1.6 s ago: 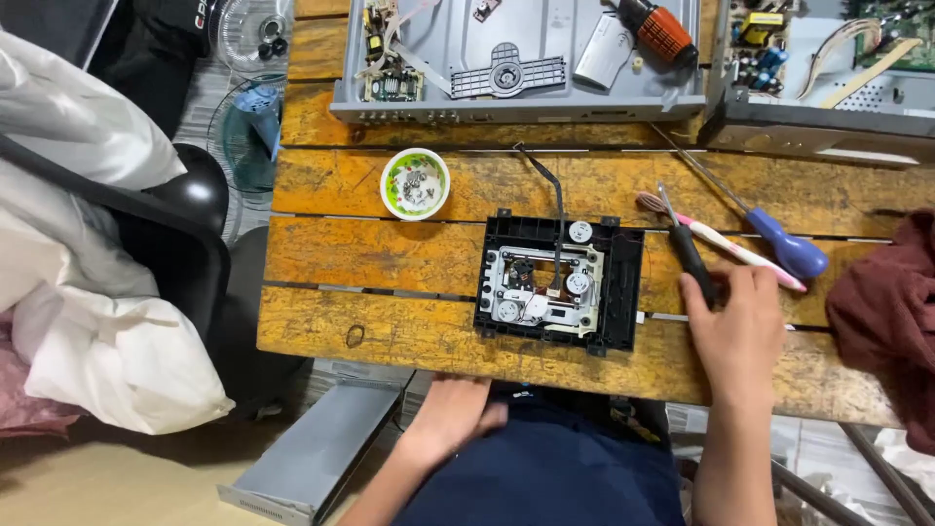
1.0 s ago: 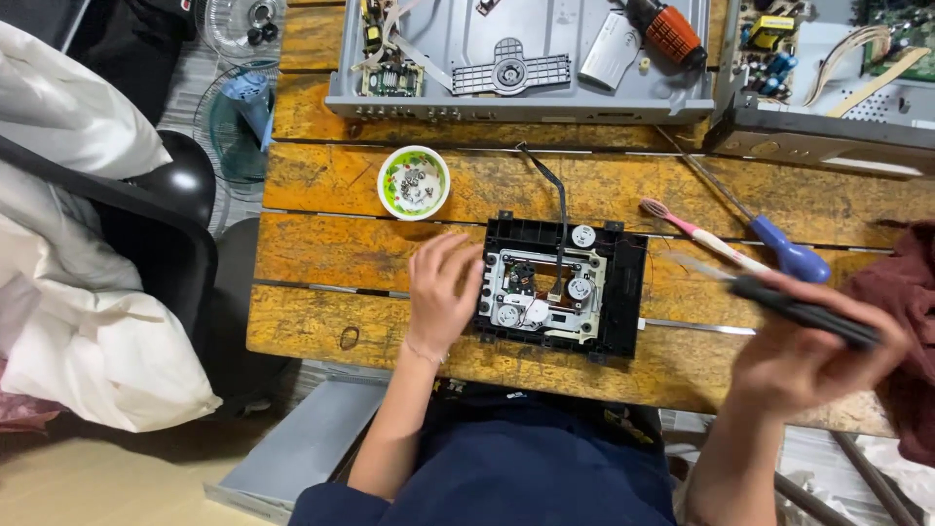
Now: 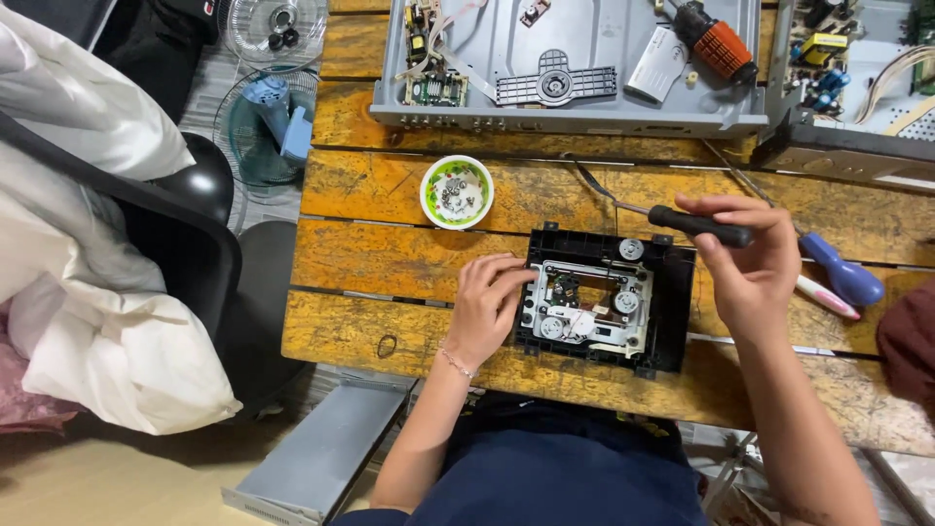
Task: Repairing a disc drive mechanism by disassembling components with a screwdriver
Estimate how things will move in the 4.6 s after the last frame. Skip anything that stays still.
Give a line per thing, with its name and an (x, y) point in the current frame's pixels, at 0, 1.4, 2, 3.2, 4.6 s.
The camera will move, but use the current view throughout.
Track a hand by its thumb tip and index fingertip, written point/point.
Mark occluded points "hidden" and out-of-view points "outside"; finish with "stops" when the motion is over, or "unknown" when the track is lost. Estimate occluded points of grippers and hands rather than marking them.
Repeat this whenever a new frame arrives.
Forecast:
black-handled screwdriver: (684, 222) (593, 301) (583, 302) (563, 298) (708, 238)
left hand: (517, 287)/(532, 269) (528, 311)/(535, 307) (535, 315)/(534, 307) (539, 314)/(533, 308) (545, 320)/(546, 312)
right hand: (701, 239)/(723, 229) (594, 310)/(590, 286) (583, 313)/(579, 290) (529, 327)/(523, 308) (734, 255)/(747, 244)

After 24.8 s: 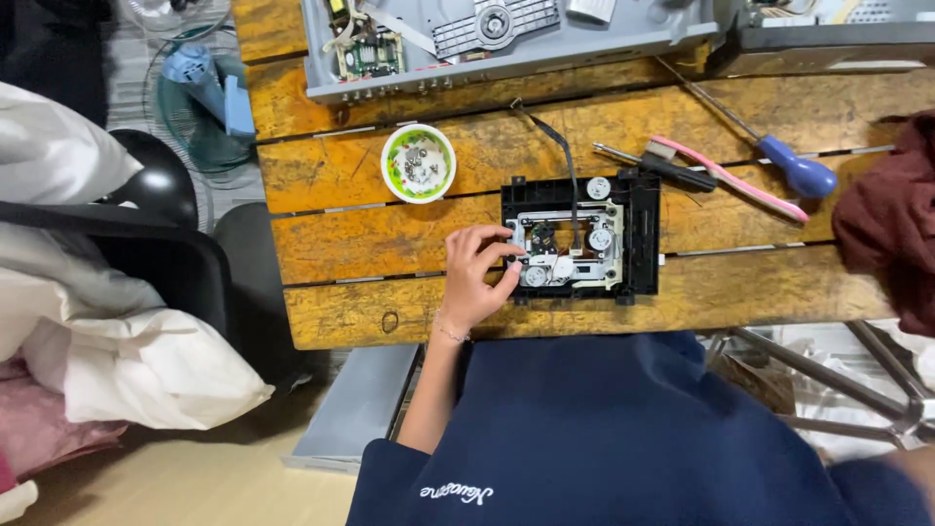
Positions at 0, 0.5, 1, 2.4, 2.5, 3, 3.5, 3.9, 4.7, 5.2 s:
black-handled screwdriver: (663, 169) (663, 169) (663, 169) (680, 158) (703, 157) (680, 272) (561, 272) (565, 265) (554, 269) hidden
left hand: (520, 262)/(521, 257) (521, 262)/(524, 255) (521, 262)/(521, 257) (519, 266)/(534, 257) (509, 264)/(529, 256) (495, 265)/(521, 268) (498, 271)/(519, 263) (503, 270)/(522, 263) (529, 277)/(532, 262) (530, 278)/(528, 263)

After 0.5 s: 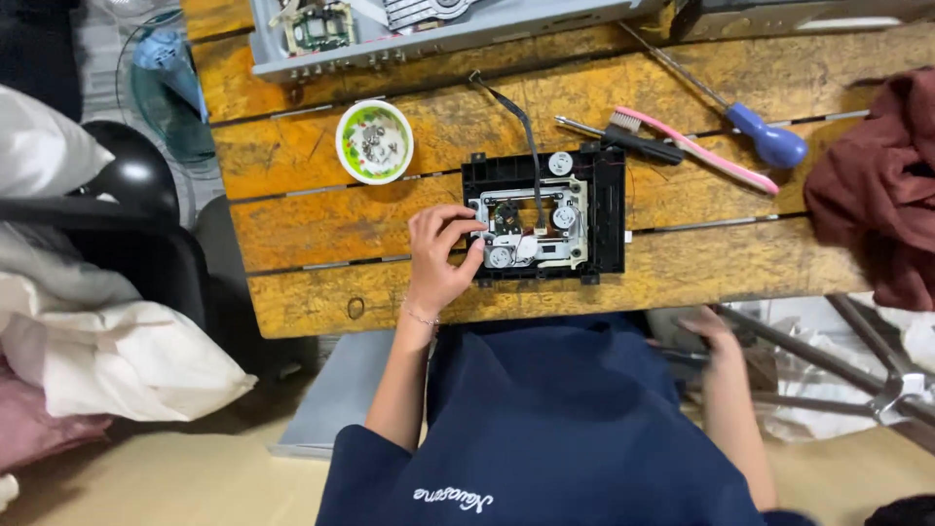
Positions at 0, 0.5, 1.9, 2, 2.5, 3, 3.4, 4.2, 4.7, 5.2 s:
black-handled screwdriver: (628, 140) (628, 140) (643, 126) (666, 125) (627, 240) (510, 244) (513, 237) (500, 240) hidden hidden
left hand: (481, 239)/(484, 232) (481, 239)/(481, 234) (479, 243)/(494, 233) (469, 241)/(488, 232) (454, 243)/(481, 245) (458, 249)/(479, 240) (464, 247)/(482, 240) (490, 254)/(493, 239) stops
right hand: (694, 327)/(711, 301) (632, 323)/(631, 291) (667, 150)/(685, 128) (681, 142)/(699, 124) (643, 227)/(645, 201) (507, 252)/(509, 222) (512, 245)/(513, 218) (485, 257)/(469, 239) (493, 265)/(453, 273) (486, 265)/(462, 248)

